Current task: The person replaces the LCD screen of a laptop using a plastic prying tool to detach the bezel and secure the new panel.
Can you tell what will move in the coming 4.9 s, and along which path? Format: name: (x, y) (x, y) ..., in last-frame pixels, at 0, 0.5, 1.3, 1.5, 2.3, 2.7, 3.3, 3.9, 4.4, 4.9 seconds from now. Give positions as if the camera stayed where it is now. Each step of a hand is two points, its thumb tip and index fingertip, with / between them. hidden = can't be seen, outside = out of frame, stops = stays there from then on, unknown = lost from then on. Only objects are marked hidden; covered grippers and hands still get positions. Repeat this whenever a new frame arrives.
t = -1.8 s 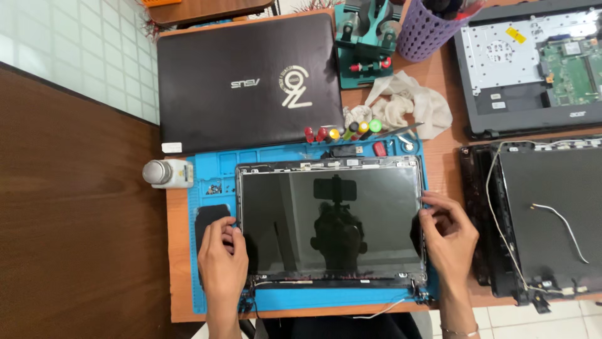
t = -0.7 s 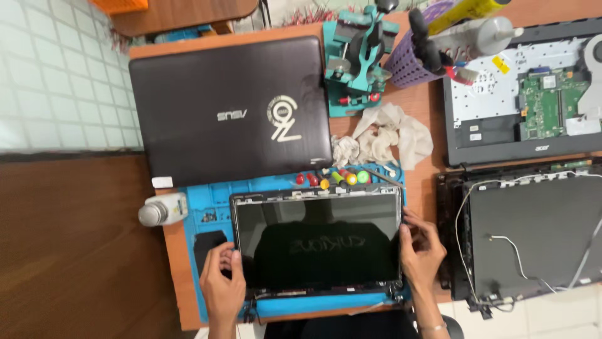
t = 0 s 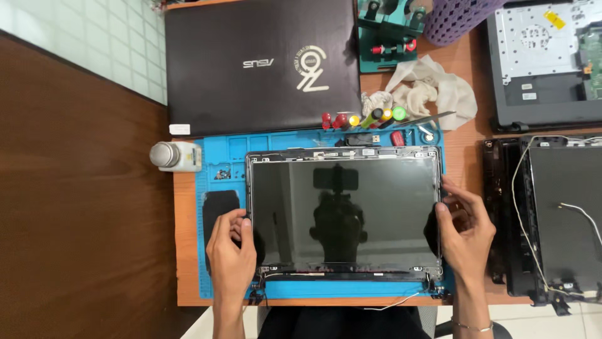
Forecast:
black plastic sheet: (220, 209) (220, 209) (231, 230) (230, 227) (347, 228) (373, 213) (433, 152) (492, 8) outside (510, 8)
laptop lid with LCD panel: (344, 214) (351, 216) (356, 214) (350, 216) (331, 217) stops
left hand: (247, 219)/(244, 212) (243, 235)/(243, 228) (233, 250)/(204, 240) (218, 240)/(209, 238) (330, 246)/(329, 232) (333, 231)/(330, 218) (420, 143)/(432, 132) outside outside outside
right hand: (439, 205)/(446, 188) (435, 221)/(445, 204) (445, 226)/(453, 210) (450, 234)/(460, 216) (371, 246)/(375, 240) (423, 245)/(434, 217) (491, 186)/(493, 167) (527, 41)/outside (532, 40)/outside (554, 32)/outside

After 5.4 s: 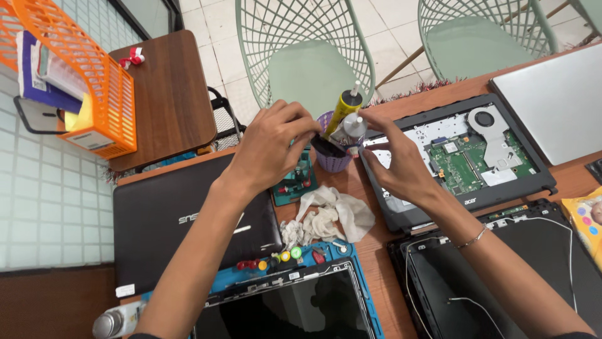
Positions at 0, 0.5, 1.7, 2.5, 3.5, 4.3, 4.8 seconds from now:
lime green screwdriver with black cap: (274, 262) (274, 262) hidden hidden (187, 315) (166, 329) (173, 327)
left hand: (313, 135)/(317, 131) (287, 190)/(286, 184) (271, 292)/(271, 276) (275, 275)/(273, 267) (163, 327)/(157, 320) outside/(143, 333) (155, 338)/(151, 332)
right hand: (362, 152)/(360, 112) (373, 188)/(383, 143) (354, 330)/(350, 293) (308, 289)/(305, 274) (278, 304)/(272, 285) (240, 302)/(235, 279) (242, 303)/(234, 281)

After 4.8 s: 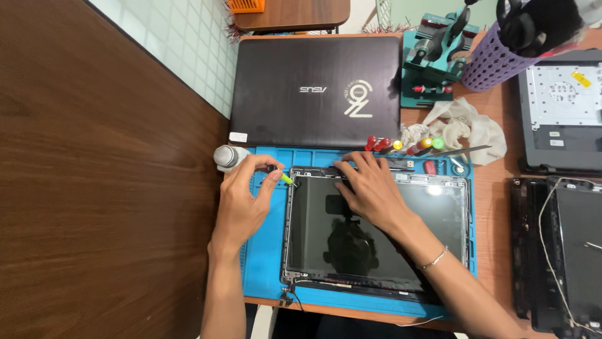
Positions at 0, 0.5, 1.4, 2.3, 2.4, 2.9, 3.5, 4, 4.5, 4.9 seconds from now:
lime green screwdriver with black cap: (283, 176) (284, 175) (293, 172) (295, 165) (297, 166) (298, 166) (301, 169) (339, 164) (333, 161) (311, 156)
left hand: (279, 171)/(276, 165) (281, 169)/(278, 164) (300, 154)/(295, 148) (306, 162)/(305, 158) (308, 160)/(306, 156) (303, 171)/(296, 166) (306, 176)/(298, 170) (346, 168)/(342, 161) (325, 165)/(331, 159) (308, 158)/(308, 155)
right hand: (339, 186)/(338, 163) (338, 187)/(340, 167) (375, 177)/(379, 171) (377, 179)/(389, 173) (380, 182)/(391, 173) (381, 188)/(400, 174) (384, 199)/(414, 182) (391, 196)/(414, 184) (419, 185)/(411, 164) (413, 187)/(401, 164)

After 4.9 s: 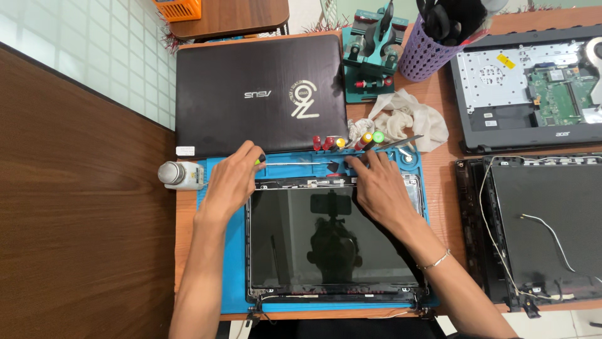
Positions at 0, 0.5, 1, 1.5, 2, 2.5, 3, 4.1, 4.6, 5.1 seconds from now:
lime green screwdriver with black cap: (259, 161) (275, 160) (286, 166) (250, 155) (233, 175) (237, 177) (235, 183) (239, 184) hidden hidden
thin metal spudger: (295, 164) (311, 157) (318, 158) (314, 154) stops
left hand: (256, 163)/(255, 160) (275, 162)/(273, 157) (285, 170)/(285, 163) (254, 151)/(258, 154) (232, 164)/(232, 165) (235, 168)/(235, 171) (234, 175)/(235, 176) (251, 186)/(244, 179) (255, 174)/(238, 180) (258, 167)/(247, 173)
right hand: (362, 178)/(348, 156) (356, 177)/(345, 156) (353, 178)/(343, 156) (339, 180)/(333, 162) (314, 196)/(313, 175) (286, 204)/(290, 175) (276, 213)/(274, 176) (270, 207)/(268, 183) (272, 207)/(267, 187) (272, 205)/(265, 187)

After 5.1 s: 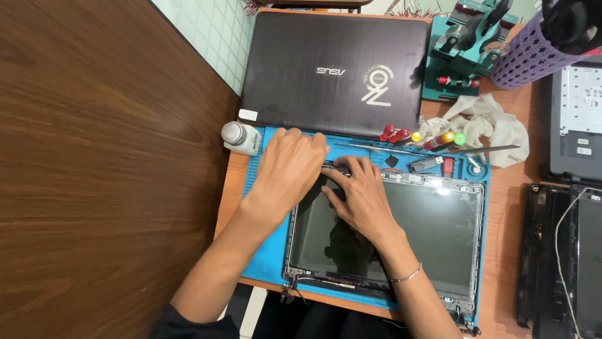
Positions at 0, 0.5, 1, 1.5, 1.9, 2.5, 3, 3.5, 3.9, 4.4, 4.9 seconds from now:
left hand: (326, 148)/(314, 151) (306, 158)/(315, 148) (312, 157)/(315, 153) (314, 155)/(314, 152) (315, 157)/(318, 153) (309, 155)/(308, 153) (317, 154)/(310, 153) (302, 165)/(305, 157) (300, 160)/(302, 155) (308, 160)/(307, 155) (300, 166)/(305, 154)
right hand: (326, 190)/(324, 170) (327, 192)/(324, 170) (328, 192)/(324, 170) (329, 193)/(324, 169) (328, 192)/(325, 171) (327, 193)/(323, 170) (327, 192)/(322, 169) (336, 187)/(321, 169) (351, 196)/(321, 169) stops

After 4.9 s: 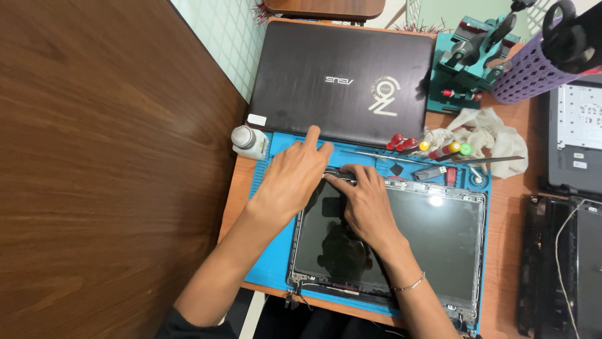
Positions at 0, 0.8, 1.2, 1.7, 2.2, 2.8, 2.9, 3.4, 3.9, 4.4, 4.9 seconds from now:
lime green screwdriver with black cap: hidden hidden (317, 166) hidden hidden (258, 172) (254, 172) (264, 160) (283, 158) (278, 161) (287, 169)
left hand: (307, 171)/(313, 158) (325, 159)/(306, 159) (310, 166)/(312, 151) (324, 160)/(306, 159) (311, 164)/(299, 161) (257, 176)/(253, 169) (253, 174)/(251, 169) (260, 164)/(261, 157) (279, 164)/(281, 155) (275, 164)/(273, 161) (280, 168)/(279, 166)
right hand: (356, 203)/(328, 174) (357, 204)/(330, 177) (358, 203)/(331, 175) (357, 202)/(331, 175) (355, 196)/(332, 174) (341, 195)/(320, 176) (337, 195)/(317, 174) (337, 185)/(313, 155) (341, 178)/(314, 150) (350, 181)/(327, 151) (325, 187)/(327, 171)

